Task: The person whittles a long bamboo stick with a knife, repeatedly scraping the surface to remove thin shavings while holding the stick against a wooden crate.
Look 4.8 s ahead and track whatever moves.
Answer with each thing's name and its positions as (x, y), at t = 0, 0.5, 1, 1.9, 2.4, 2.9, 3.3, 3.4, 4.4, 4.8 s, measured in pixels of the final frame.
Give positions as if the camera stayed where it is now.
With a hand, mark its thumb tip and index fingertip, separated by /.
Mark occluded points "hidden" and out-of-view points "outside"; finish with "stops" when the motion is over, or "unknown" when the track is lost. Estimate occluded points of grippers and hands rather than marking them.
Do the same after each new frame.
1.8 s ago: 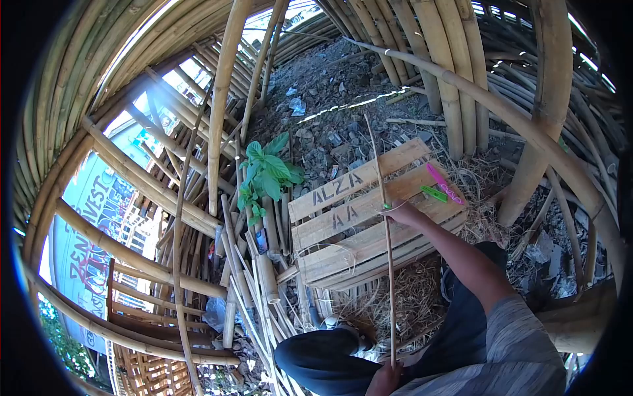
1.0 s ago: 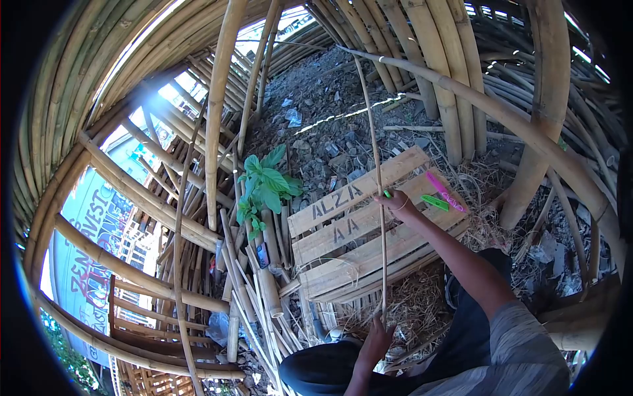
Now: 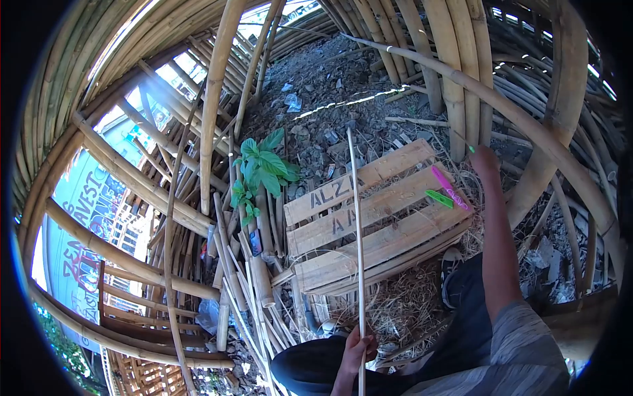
long thin bamboo stick: (360, 262) (372, 268) (364, 274) (361, 259) (358, 264) (371, 267) stops
green-handled knife: (470, 148) (381, 214) (369, 236) (371, 264) (375, 231) (393, 200) (382, 236) (375, 260) (377, 249) (377, 236)
left hand: (370, 336)/(369, 330) (366, 375)/(369, 372) (362, 300)/(376, 301) (360, 281)/(365, 295) (358, 281)/(361, 295) (368, 293)/(371, 307) (368, 289)/(372, 303) stops
right hand: (471, 155)/(474, 155) (374, 231)/(379, 229) (357, 250)/(360, 252) (376, 265)/(384, 263) (382, 234)/(388, 231) (397, 201)/(407, 202) (385, 236)/(396, 234) (384, 260)/(394, 256) (384, 249)/(394, 246) (385, 237)/(392, 234)

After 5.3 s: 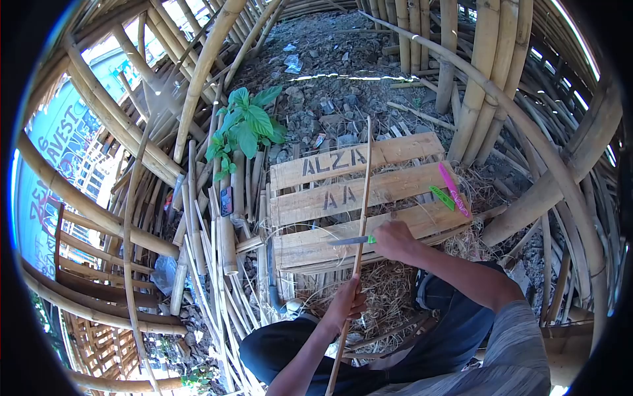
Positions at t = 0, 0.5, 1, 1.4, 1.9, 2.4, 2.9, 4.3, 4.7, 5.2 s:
long thin bamboo stick: (359, 254) (366, 254) (364, 253) (368, 249) (374, 242) (364, 251) (356, 249) (356, 254) (360, 255) (353, 254)
green-handled knife: (363, 240) (375, 213) (382, 201) (397, 185) (384, 192) (368, 218) (367, 231) (358, 239) (376, 191) (359, 239)
left hand: (356, 276)/(357, 294) (360, 274)/(361, 291) (358, 277)/(359, 295) (358, 281)/(359, 298) (370, 285)/(369, 295) (362, 251)/(370, 260) (353, 247)/(362, 260) (355, 254)/(361, 270) (358, 254)/(362, 271) (355, 255)/(357, 268)
right hand: (378, 233)/(385, 232) (388, 218)/(393, 217) (392, 209)/(395, 209) (402, 190)/(409, 194) (371, 200)/(376, 210) (367, 226)/(377, 227) (367, 235)/(382, 238) (361, 241)/(377, 241) (375, 205)/(389, 207) (363, 239)/(378, 240)

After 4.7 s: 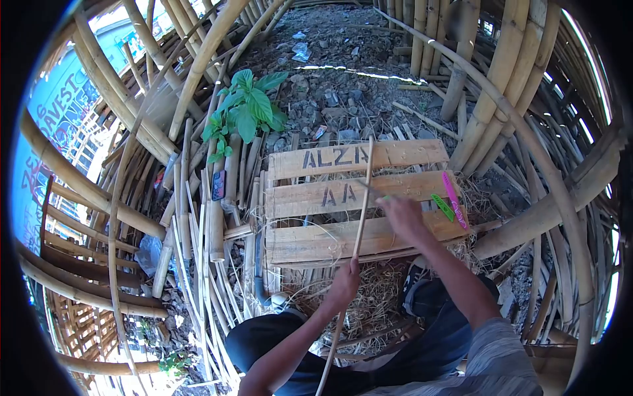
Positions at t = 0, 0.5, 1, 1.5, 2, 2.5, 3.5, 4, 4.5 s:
long thin bamboo stick: (355, 257) (348, 255) (354, 258) (353, 257) (352, 253) (350, 256) (361, 272) stops
green-handled knife: (378, 193) (356, 241) (356, 239) (358, 224) (362, 219) (357, 235) (392, 190) (388, 205) (380, 204)
left hand: (353, 256)/(355, 273) (350, 257)/(350, 270) (353, 261)/(355, 278) (353, 260)/(355, 277) (352, 251)/(355, 268) (349, 256)/(354, 275) (358, 282)/(354, 294) (359, 288)/(355, 293) (363, 275)/(357, 284)
right hand: (376, 207)/(389, 211) (360, 241)/(375, 244) (361, 241)/(378, 248) (363, 229)/(377, 232) (364, 225)/(379, 223) (365, 230)/(381, 229) (388, 198)/(400, 205) (390, 207)/(402, 210) (379, 210)/(393, 210)

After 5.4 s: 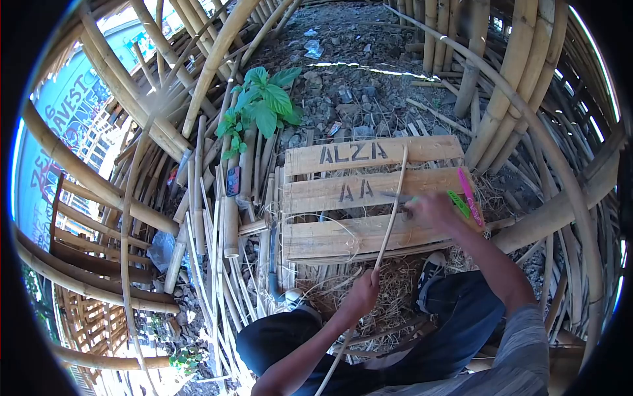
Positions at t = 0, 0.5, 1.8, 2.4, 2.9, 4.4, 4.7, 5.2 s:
green-handled knife: (408, 197) (394, 220) (400, 222) (401, 229) (408, 219) (396, 193) (397, 187) (405, 177)
left hand: (378, 268)/(375, 280) (380, 276)/(374, 283) (381, 274)/(374, 281) (385, 275)/(377, 280) stops
right hand: (407, 201)/(422, 202) (397, 222)/(412, 220) (400, 231)/(416, 227) (404, 233)/(419, 228) (408, 224)/(424, 221) (409, 199)/(409, 196) (407, 197)/(410, 194) (413, 189)/(416, 183)

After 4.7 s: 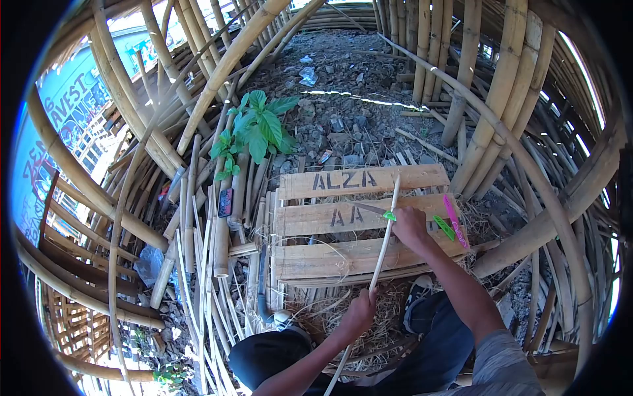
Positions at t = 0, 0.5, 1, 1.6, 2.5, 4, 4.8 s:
green-handled knife: (386, 213) (394, 204) (397, 203) (385, 255) (398, 226) (388, 235) (403, 222)
right hand: (395, 221)/(398, 219) (401, 215)/(403, 208) (396, 211)/(406, 206) (385, 260)/(396, 255) (396, 234)/(407, 232) (390, 239)/(404, 239) (401, 232)/(413, 233)

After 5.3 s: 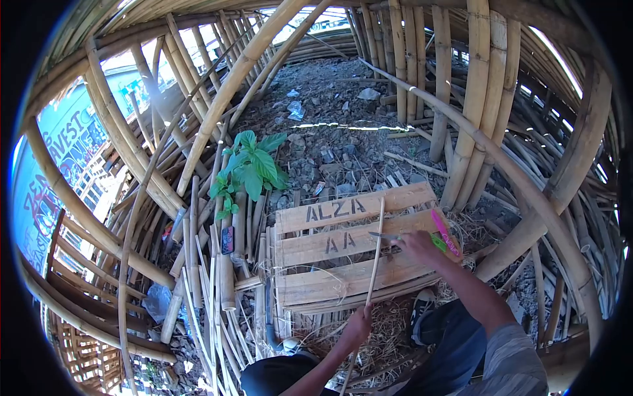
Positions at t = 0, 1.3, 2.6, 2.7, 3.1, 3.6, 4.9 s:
long thin bamboo stick: (370, 293) (369, 310) (366, 310) (366, 310) (367, 308) (365, 313) (371, 309)
green-handled knife: (394, 239) (424, 207) (391, 237) (381, 261) (383, 257) (390, 234) (385, 219)
left hand: (370, 304)/(368, 316) (369, 317)/(366, 326) (373, 315)/(365, 319) (372, 314)/(364, 319) (372, 317)/(364, 320) (369, 318)/(362, 323) (375, 317)/(367, 321)
right hand: (393, 245)/(406, 247) (414, 221)/(426, 223) (389, 247)/(404, 244) (386, 254)/(401, 251) (387, 251)/(401, 247) (388, 245)/(400, 242) (386, 226)/(391, 221)

